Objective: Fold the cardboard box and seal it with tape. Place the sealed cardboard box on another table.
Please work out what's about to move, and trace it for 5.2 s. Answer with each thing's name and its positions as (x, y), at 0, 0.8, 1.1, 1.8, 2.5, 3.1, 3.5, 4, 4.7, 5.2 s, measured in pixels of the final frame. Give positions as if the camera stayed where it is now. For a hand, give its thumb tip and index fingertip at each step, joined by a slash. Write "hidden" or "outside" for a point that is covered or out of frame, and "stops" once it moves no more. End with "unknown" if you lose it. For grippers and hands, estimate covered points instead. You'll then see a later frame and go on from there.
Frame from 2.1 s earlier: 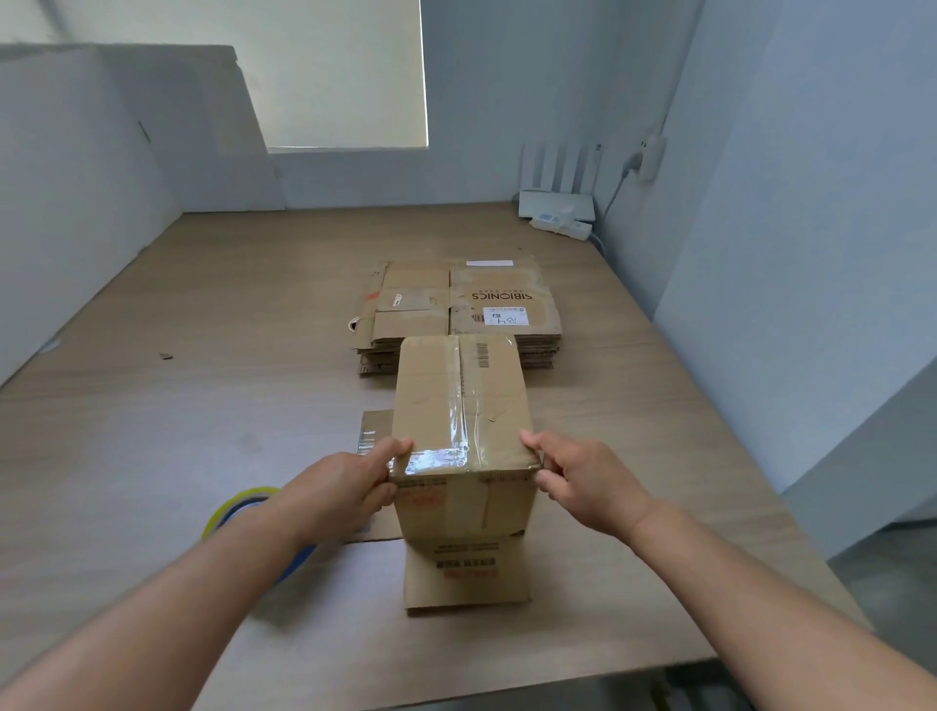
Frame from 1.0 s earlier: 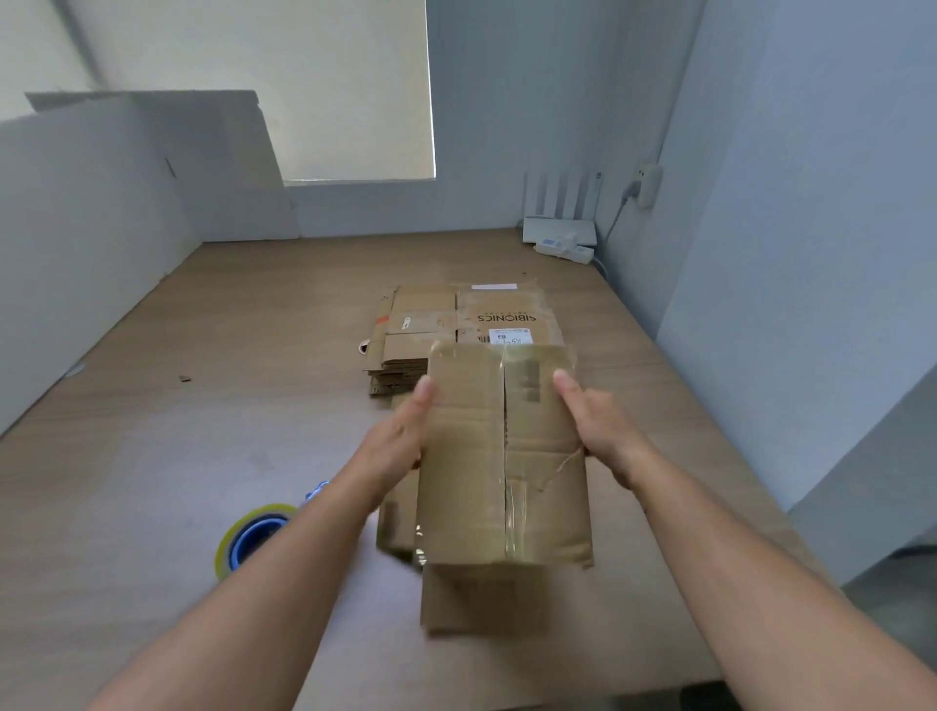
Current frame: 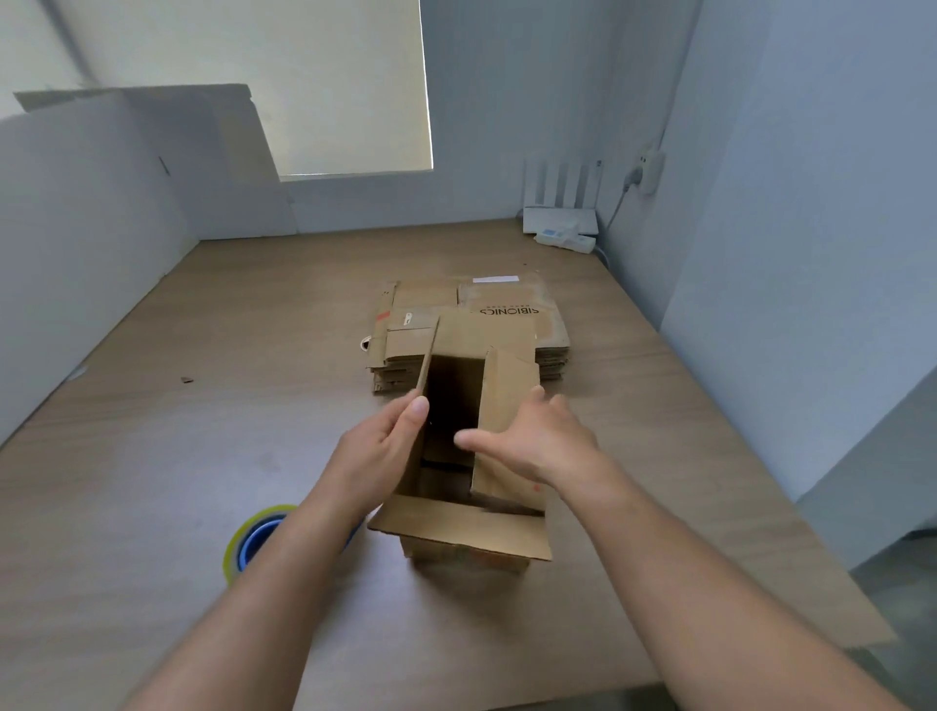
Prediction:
brown cardboard box with taped bottom: (468, 447) (465, 440) (478, 477) outside hidden hidden hidden hidden hidden hidden
left hand: (423, 401)/(420, 383) (379, 445)/(391, 457) (419, 528)/(423, 575) unknown
right hand: (463, 433)/(541, 389) (553, 437)/(559, 451) (608, 459)/(633, 498) outside unknown

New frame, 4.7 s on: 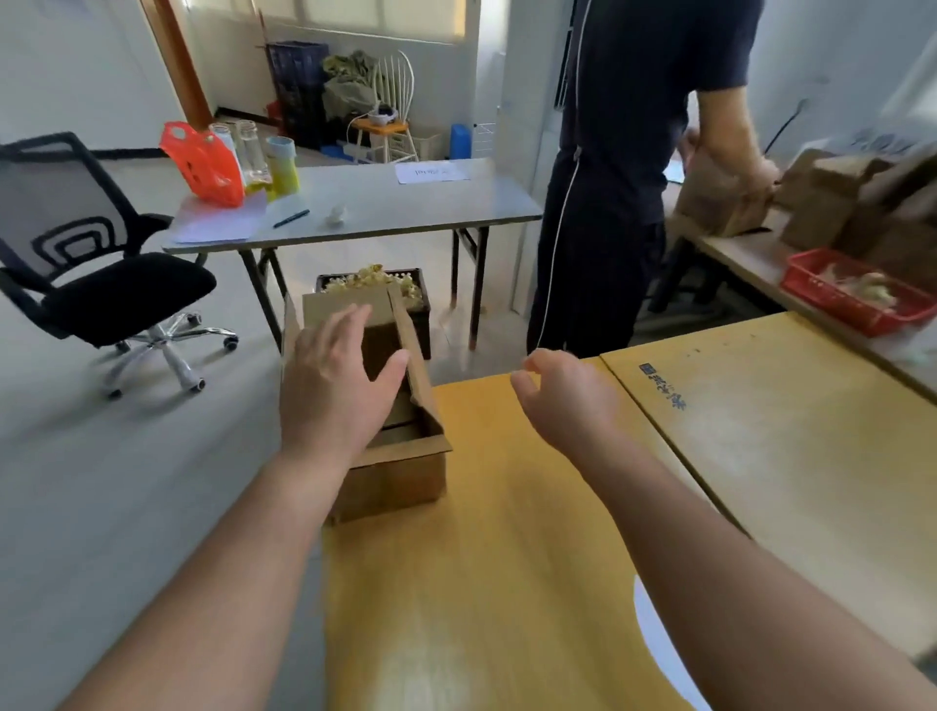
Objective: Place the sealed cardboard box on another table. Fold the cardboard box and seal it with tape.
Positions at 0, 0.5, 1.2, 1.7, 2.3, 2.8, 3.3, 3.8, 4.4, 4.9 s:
left hand: (400, 346)/(362, 301) (857, 543)/(808, 494) outside outside outside outside outside outside outside outside
right hand: (518, 363)/(524, 363) outside outside outside outside outside outside outside outside outside

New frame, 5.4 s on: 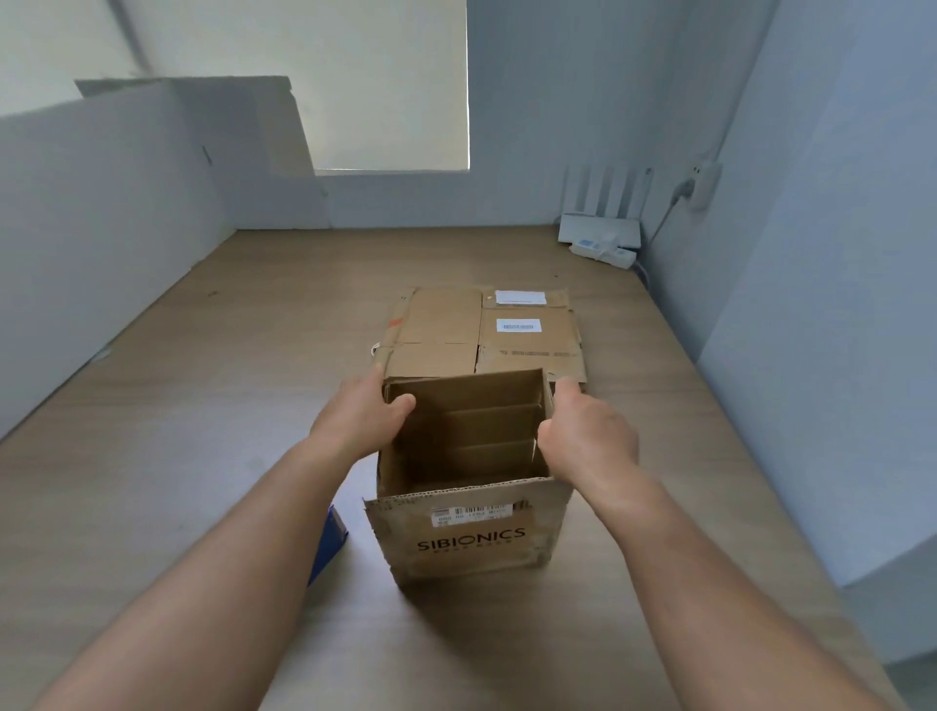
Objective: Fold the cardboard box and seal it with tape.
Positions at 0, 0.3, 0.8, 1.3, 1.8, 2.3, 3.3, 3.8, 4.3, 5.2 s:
SIBIONICS cardboard box with white labels: (468, 476) (471, 486) (471, 479) (468, 477) (477, 477) (470, 499) (473, 490) (474, 506) (482, 520) (482, 520)
blue tape dispenser with yellowish roll: (329, 540) (329, 540) (329, 540) (329, 540) (329, 540) (329, 540) (329, 540) (329, 540) (329, 540) (227, 559)
left hand: (411, 392)/(388, 353) (404, 404)/(402, 382) (415, 474)/(386, 422) (415, 468)/(376, 394) (411, 440)/(390, 457) (402, 463)/(427, 492) (426, 474)/(409, 440) (448, 516)/(424, 462) (377, 496)/(348, 467) (262, 570)/(227, 573)
right hand: (555, 407)/(555, 390) (505, 409)/(522, 454) (512, 407)/(546, 351) (519, 359)/(517, 375) (523, 432)/(516, 472) (525, 457)/(515, 495) (520, 461)/(524, 476) (524, 513)/(536, 470) (513, 495)/(521, 464) (515, 497)/(519, 470)

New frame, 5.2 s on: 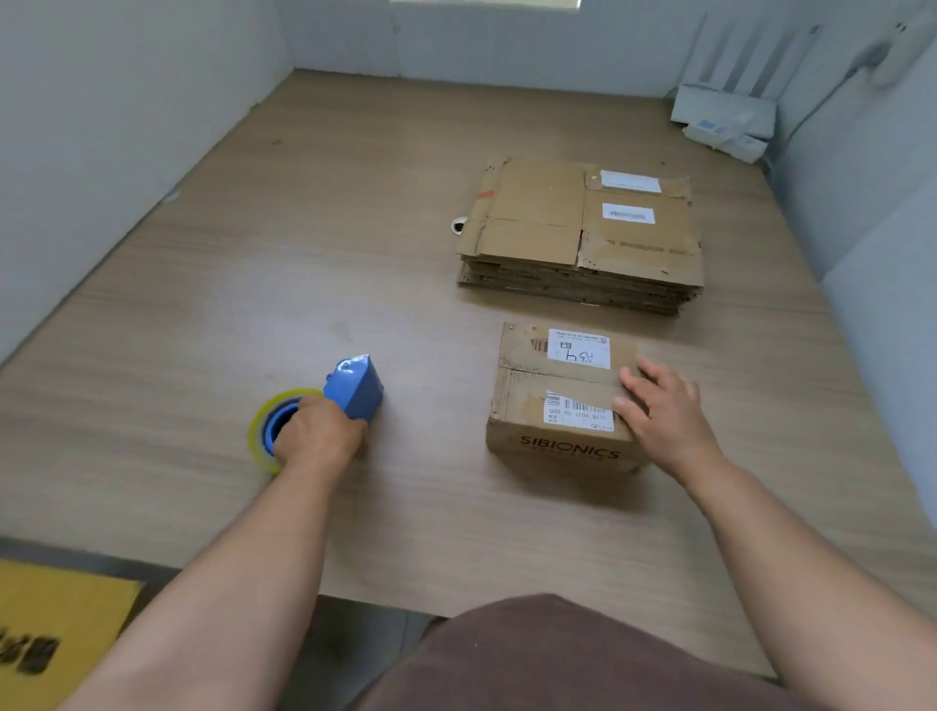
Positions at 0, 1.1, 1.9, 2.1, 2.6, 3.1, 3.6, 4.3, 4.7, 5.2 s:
blue tape dispenser with yellowish roll: (319, 412) (565, 370) (526, 354) (552, 358) (574, 362) (575, 362) (527, 344) (450, 369) (416, 343) (414, 356)
left hand: (357, 427)/(323, 425) (569, 407)/(551, 367) (575, 356)/(516, 355) (601, 357)/(554, 353) (624, 364)/(577, 356) (626, 364)/(582, 356) (574, 342)/(534, 347) (482, 361)/(456, 350) (432, 358)/(413, 355) (518, 360)/(502, 352)
right hand: (617, 396)/(621, 370) (649, 362)/(651, 338) (651, 376)/(649, 385) (683, 390)/(669, 400) (672, 415)/(673, 428) (691, 393)/(682, 415) (654, 384)/(660, 402) stops

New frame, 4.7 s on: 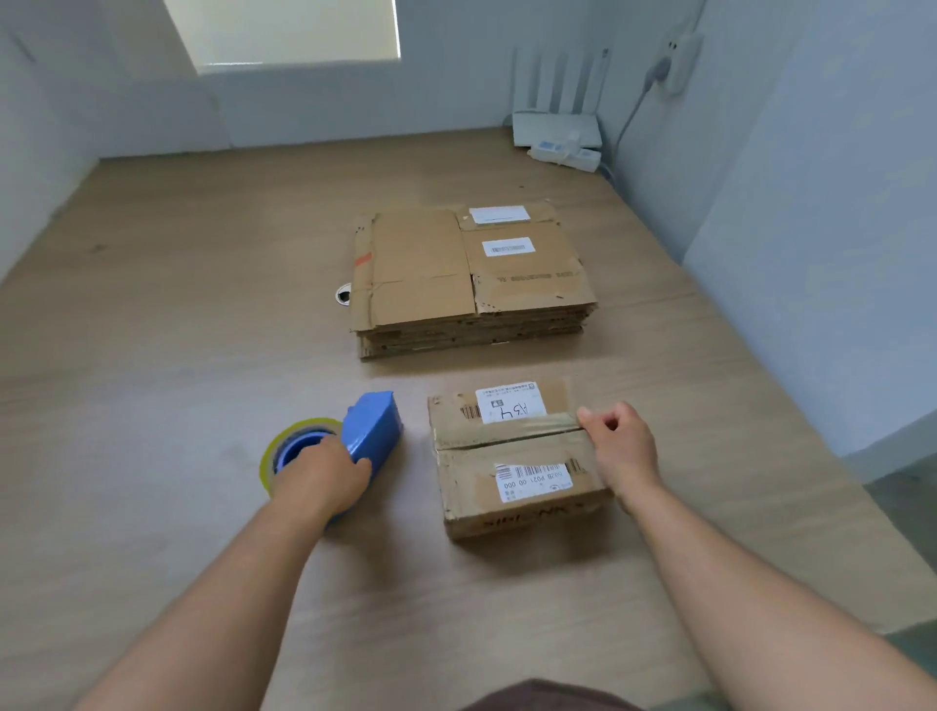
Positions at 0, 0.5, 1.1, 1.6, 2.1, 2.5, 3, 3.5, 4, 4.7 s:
SIBIONICS cardboard box with white labels: (517, 457) (517, 452) (530, 453) (540, 449) (524, 436) stops
blue tape dispenser with yellowish roll: (334, 447) (336, 461) (336, 461) (336, 461) (336, 461) (336, 461) (337, 452) (469, 493) (482, 521) (386, 546)
left hand: (357, 459)/(334, 459) (451, 434)/(431, 425) (544, 517)/(477, 441) (550, 506)/(478, 450) (520, 497)/(484, 458) (418, 444)/(367, 414) (368, 450)/(336, 466) (483, 512)/(457, 485) (522, 525)/(465, 505) (440, 518)/(379, 535)
right hand: (583, 407)/(595, 427) (580, 407)/(592, 426) (528, 376)/(526, 344) (556, 512)/(533, 503) (561, 481)/(549, 442) (563, 502)/(550, 467) (580, 460)/(578, 426) (527, 428)/(517, 397) (532, 436)/(553, 449) (627, 455)/(636, 480)

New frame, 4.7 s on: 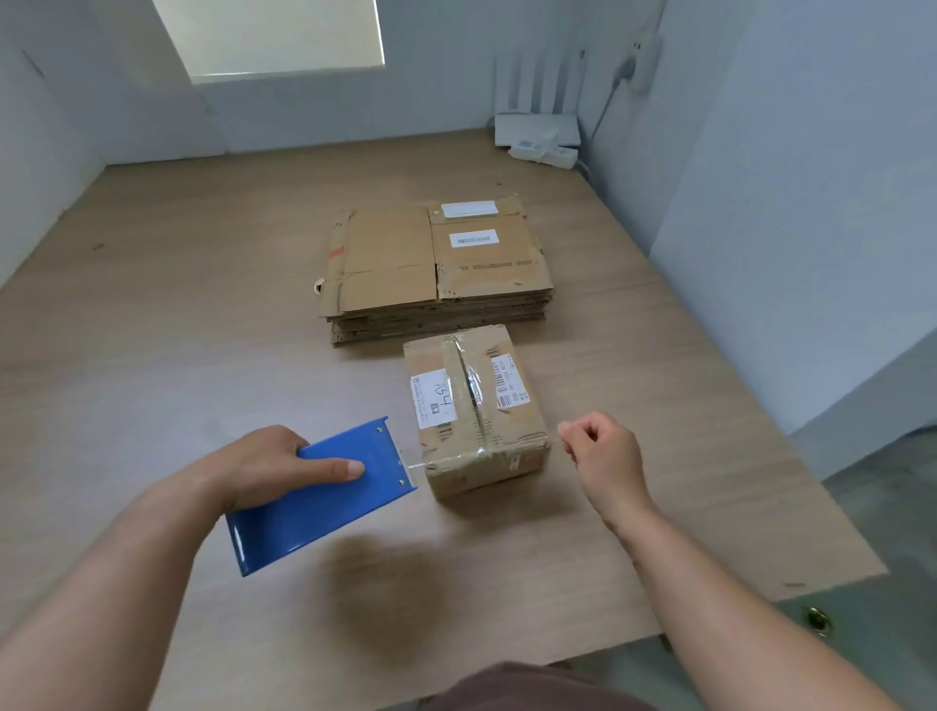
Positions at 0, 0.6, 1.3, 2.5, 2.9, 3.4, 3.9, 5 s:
blue tape dispenser with yellowish roll: (319, 495) (359, 491) (334, 503) (324, 484) stops
left hand: (364, 468)/(321, 491) (401, 465)/(360, 482) (376, 468)/(337, 494) (440, 442)/(401, 417) (442, 439)/(402, 429) (464, 451)/(424, 402) (425, 457)/(418, 405) (471, 468)/(485, 444)
right hand: (562, 425)/(569, 447) (552, 447)/(561, 463) (462, 427)/(552, 387) (482, 419)/(558, 393) (534, 403)/(541, 425) (505, 458)/(506, 390) (520, 441)/(502, 390) (474, 436)/(504, 377)

